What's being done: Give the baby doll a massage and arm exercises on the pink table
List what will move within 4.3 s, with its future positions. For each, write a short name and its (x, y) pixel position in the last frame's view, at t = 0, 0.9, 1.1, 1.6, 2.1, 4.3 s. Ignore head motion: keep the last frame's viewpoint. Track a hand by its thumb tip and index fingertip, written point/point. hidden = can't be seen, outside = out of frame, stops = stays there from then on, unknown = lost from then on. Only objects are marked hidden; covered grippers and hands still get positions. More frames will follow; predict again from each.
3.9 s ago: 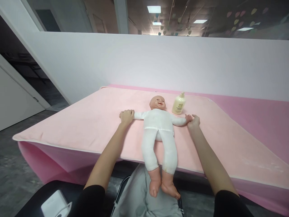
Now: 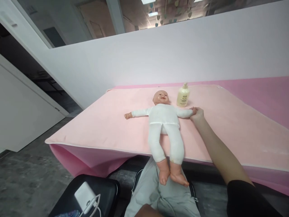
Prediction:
right hand: (195, 109)/(196, 108) (189, 107)/(193, 105) (186, 107)/(196, 105) (192, 106)/(202, 105) (191, 105)/(195, 104) (175, 108)/(175, 103)

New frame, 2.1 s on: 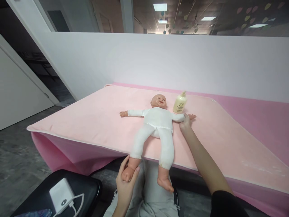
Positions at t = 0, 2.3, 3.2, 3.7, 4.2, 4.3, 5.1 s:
left hand: (138, 166)/(129, 156) (147, 107)/(146, 103) (146, 112)/(146, 108) unknown
right hand: (185, 113)/(189, 113) (170, 113)/(171, 109) (171, 120)/(170, 114) (177, 113)/(177, 115) (176, 121)/(175, 122) (174, 121)/(173, 120) (172, 113)/(170, 113)

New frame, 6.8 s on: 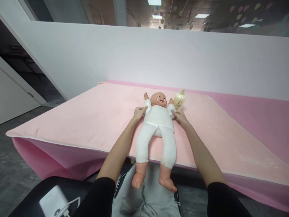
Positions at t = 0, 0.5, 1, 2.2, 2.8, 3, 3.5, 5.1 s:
left hand: (148, 106)/(146, 113) (147, 106)/(145, 112) (145, 111)/(147, 108) (147, 107)/(145, 112) (146, 111)/(147, 108) (144, 113)/(144, 111) (147, 109)/(148, 107) (143, 113)/(141, 113)
right hand: (171, 111)/(170, 112) (171, 110)/(170, 112) (172, 117)/(171, 112) (170, 111)/(170, 113) (172, 117)/(171, 113) (172, 116)/(174, 117) (173, 114)/(170, 108) (173, 117)/(175, 118)

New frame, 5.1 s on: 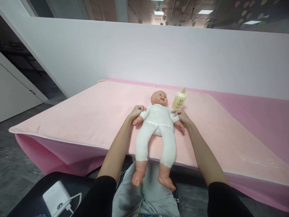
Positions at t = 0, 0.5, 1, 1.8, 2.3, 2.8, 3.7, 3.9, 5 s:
left hand: (143, 111)/(142, 111) (147, 107)/(146, 101) (146, 105)/(147, 107) (145, 109)/(145, 105) (145, 109)/(146, 106) (148, 105)/(148, 108) (146, 111)/(149, 106) (146, 113)/(148, 110) (147, 106)/(146, 109)
right hand: (174, 116)/(175, 116) (174, 113)/(172, 109) (171, 108)/(171, 111) (173, 112)/(173, 109) (175, 113)/(174, 110) (171, 109)/(170, 112) (172, 116)/(171, 111) (173, 118)/(171, 114) (171, 110)/(171, 111)

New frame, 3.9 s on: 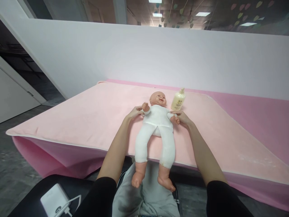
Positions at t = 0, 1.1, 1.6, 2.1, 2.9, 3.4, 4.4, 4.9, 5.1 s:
left hand: (145, 114)/(147, 110) (147, 106)/(145, 110) (145, 111)/(145, 109) (145, 110)/(146, 109) (147, 105)/(146, 110) (145, 113)/(147, 111) (148, 106)/(145, 112) (146, 107)/(147, 109) (147, 113)/(148, 110)
right hand: (173, 118)/(171, 115) (171, 110)/(170, 111) (172, 116)/(171, 113) (173, 115)/(171, 112) (170, 110)/(170, 111) (172, 117)/(171, 114) (169, 110)/(170, 111) (171, 112)/(170, 111) (171, 117)/(170, 113)

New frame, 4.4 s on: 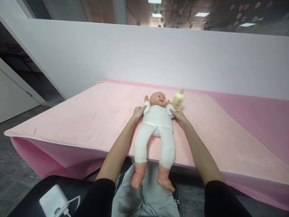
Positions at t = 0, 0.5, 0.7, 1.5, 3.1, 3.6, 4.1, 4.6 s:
left hand: (147, 106)/(144, 112) (146, 107)/(147, 109) (146, 113)/(147, 110) (147, 109)/(147, 110) (138, 106)/(137, 104) (137, 104)/(135, 103) (137, 107)/(133, 102) (135, 106)/(129, 102)
right hand: (169, 110)/(169, 111) (170, 112)/(169, 111) (171, 118)/(169, 113) unknown

